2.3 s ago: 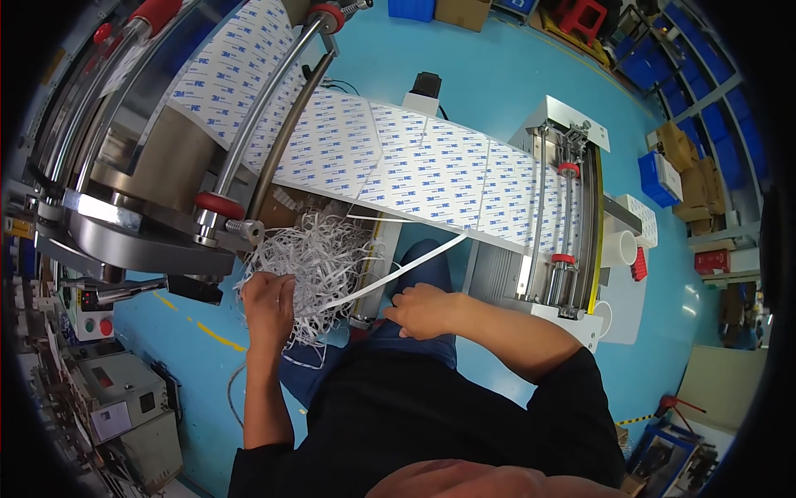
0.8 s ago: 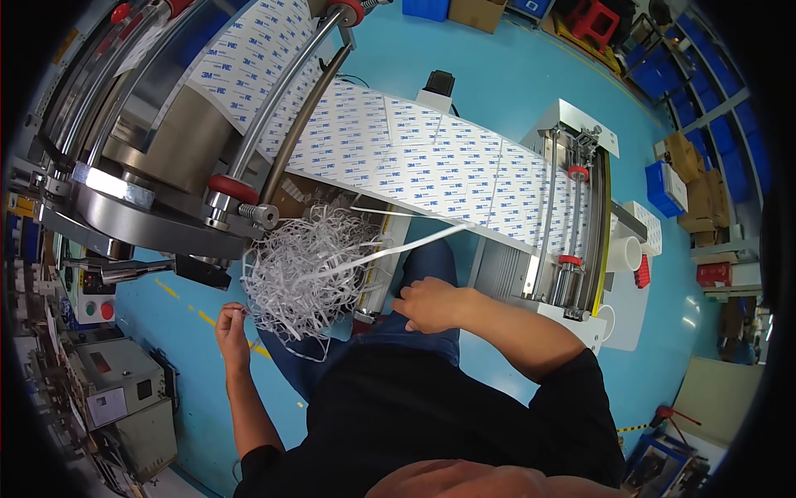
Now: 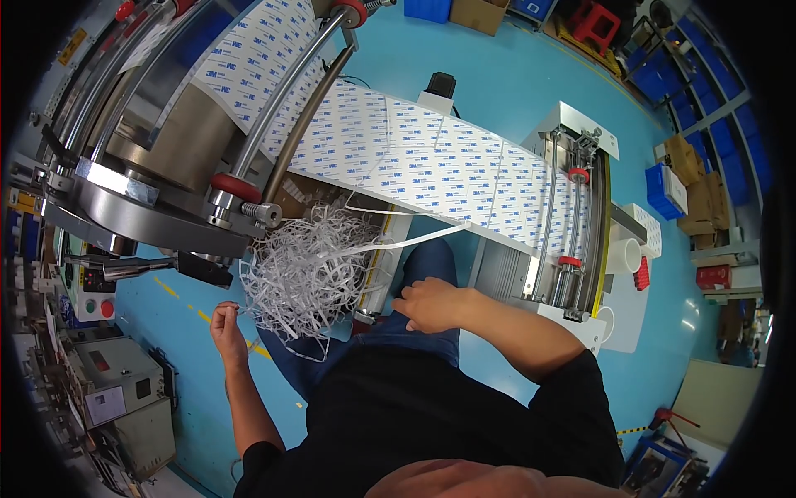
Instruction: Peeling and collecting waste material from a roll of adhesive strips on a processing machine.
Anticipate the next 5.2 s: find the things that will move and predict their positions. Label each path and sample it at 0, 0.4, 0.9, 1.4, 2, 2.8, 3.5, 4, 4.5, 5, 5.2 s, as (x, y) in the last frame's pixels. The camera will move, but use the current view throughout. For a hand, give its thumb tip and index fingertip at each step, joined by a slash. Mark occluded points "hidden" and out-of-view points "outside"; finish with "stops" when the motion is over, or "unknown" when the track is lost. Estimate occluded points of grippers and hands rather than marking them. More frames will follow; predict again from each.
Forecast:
tangled bundle of white waste strips: (308, 271) (308, 271) (308, 271) (308, 271) (256, 241) (230, 222) (219, 220) (219, 220) (188, 208) (198, 228) (206, 231)
long white edge strip: (386, 247) (376, 238) (342, 255) (364, 204) (341, 206) (285, 209) (272, 222) (240, 219) (235, 229) (228, 222) (227, 211)
left hand: (230, 309)/(235, 313) (211, 309)/(215, 315) (191, 301)/(199, 305) (323, 209)/(321, 198) (286, 216)/(285, 216) (193, 241)/(193, 239) (194, 250)/(194, 245) (156, 248)/(158, 244) (143, 266)/(147, 262) (135, 247)/(140, 242) (131, 248)/(136, 244)
right hand: (412, 328)/(406, 308) (399, 323)/(394, 304) (353, 304)/(352, 289) (355, 307)/(353, 290) (349, 305)/(346, 289) (303, 281)/(300, 266) (303, 281)/(301, 267) (258, 259)/(261, 244) (164, 264)/(160, 238) (222, 222)/(225, 221) (243, 221)/(244, 217)

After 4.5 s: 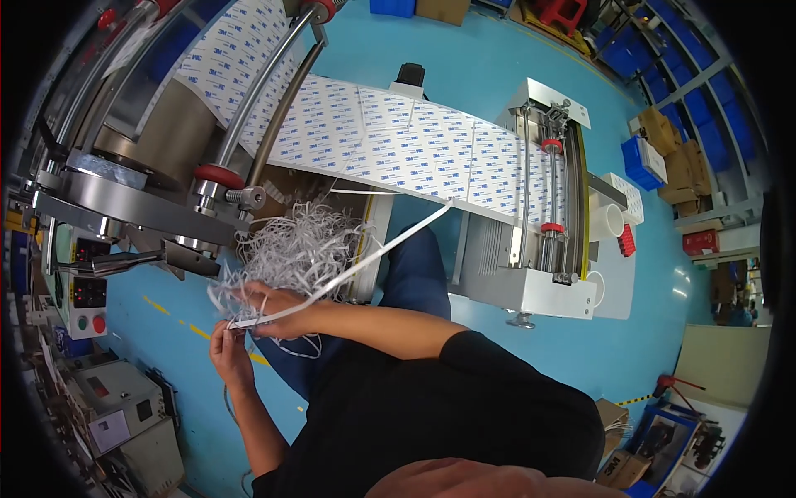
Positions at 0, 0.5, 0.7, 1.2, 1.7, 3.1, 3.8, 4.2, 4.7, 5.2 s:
tangled bundle of white waste strips: (296, 253) (291, 269) (293, 269) (254, 255) (250, 254) (189, 249) (189, 249) (189, 249) (181, 244) (194, 246)
long white edge strip: (354, 268) (349, 262) (338, 247) (289, 261) (284, 254) (266, 261) (256, 250) (249, 250) (230, 222) (244, 218)
left hand: (226, 333)/(230, 326) (210, 312)/(213, 302) (201, 313)/(205, 305) (162, 326)/(167, 322) (160, 330)/(162, 324) (148, 335)/(149, 331) (147, 334)/(150, 331) (141, 335)/(143, 332) (149, 243)/(151, 238) (158, 218)/(154, 209)
right hand: (262, 325)/(245, 292) (312, 256)/(313, 253) (329, 249)/(328, 243) (299, 259)/(295, 250) (305, 229)/(301, 220) (251, 195)/(250, 184) (219, 190)/(214, 192) (210, 191)/(207, 194) (161, 232)/(163, 230) (171, 232)/(175, 239)

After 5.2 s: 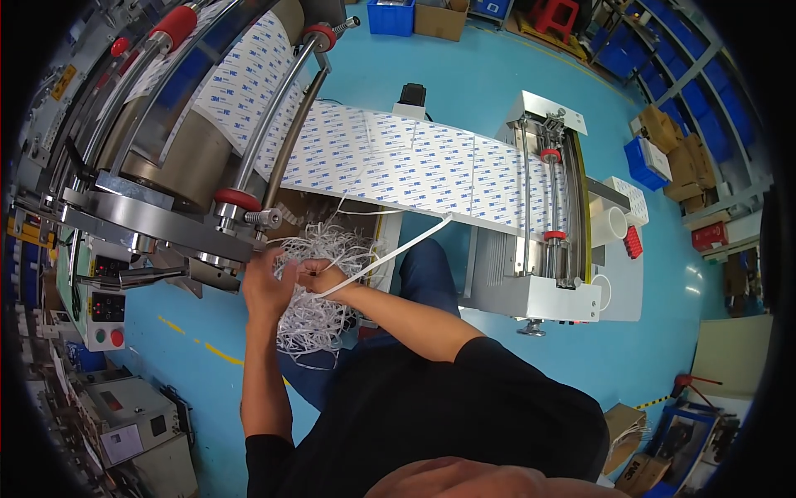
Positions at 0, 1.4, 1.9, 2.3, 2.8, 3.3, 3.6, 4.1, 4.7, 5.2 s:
tangled bundle of white waste strips: (317, 289) (271, 271) (269, 282) (270, 282) (270, 282) (259, 281) (259, 261) (199, 306) (133, 317) (133, 317)
long white edge strip: (383, 259) (327, 205) (328, 221) (375, 228) (375, 228) (375, 228) hidden hidden hidden hidden
left hand: (288, 262)/(278, 251) (215, 263)/(221, 266) (220, 278)/(224, 280) (163, 298)/(163, 299) (84, 319)/(83, 327) (93, 324)/(90, 332) (185, 371)/(188, 368) (208, 464)/(213, 465) (95, 383)/(98, 380) (76, 353)/(79, 353)
right hand: (293, 276)/(297, 283) (351, 223)/(350, 221) (343, 254)/(342, 254) (375, 273)/(374, 268) (344, 300)/(343, 295) (269, 329)/(254, 309) (266, 260)/(270, 239) (223, 275)/(227, 262) (223, 298)/(229, 298) (314, 320)/(347, 323)

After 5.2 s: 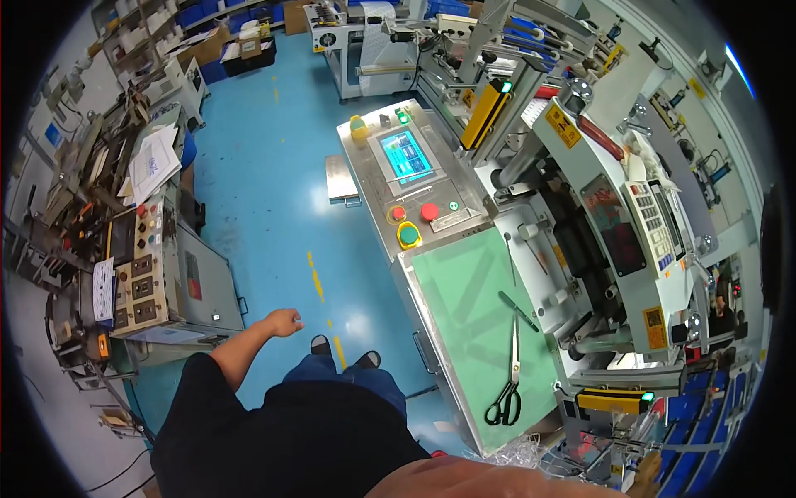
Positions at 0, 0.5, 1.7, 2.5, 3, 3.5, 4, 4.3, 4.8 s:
left hand: (304, 328)/(297, 319) (321, 298)/(316, 294) (292, 111)/(288, 114) (273, 93)/(268, 97) (296, 87)/(294, 90) (292, 95)/(289, 97) (270, 117)/(264, 120) (263, 133)/(258, 136) (294, 186)/(290, 187)
right hand: (529, 487)/(532, 493) (493, 470)/(495, 470) (364, 204)/(364, 209) (319, 132)/(315, 138) (254, 138)/(252, 143) (277, 198)/(279, 205) (296, 201)/(299, 209) (301, 206)/(303, 213) (264, 302)/(267, 305)

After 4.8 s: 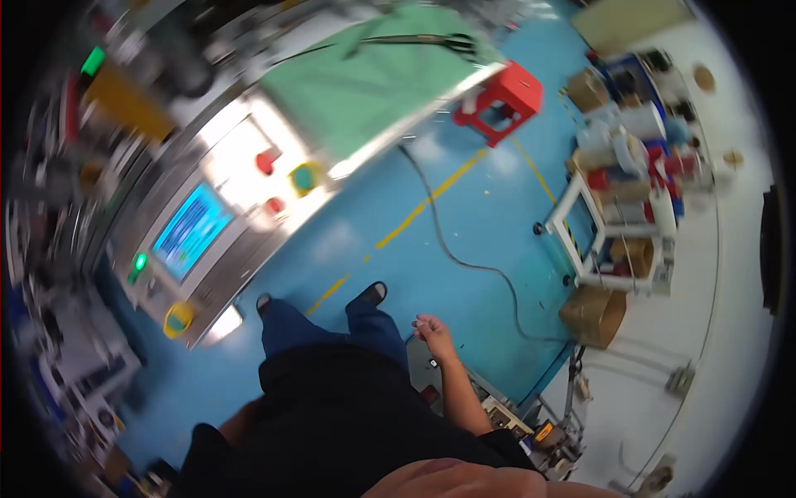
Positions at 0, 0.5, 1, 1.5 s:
left hand: (281, 354)/(283, 358) (385, 243)/(379, 247) (438, 227)/(430, 230) (480, 164)/(476, 165)
right hand: (420, 321)/(418, 317) (511, 266)/(509, 264) (563, 264)/(563, 261) (555, 105)/(548, 104)

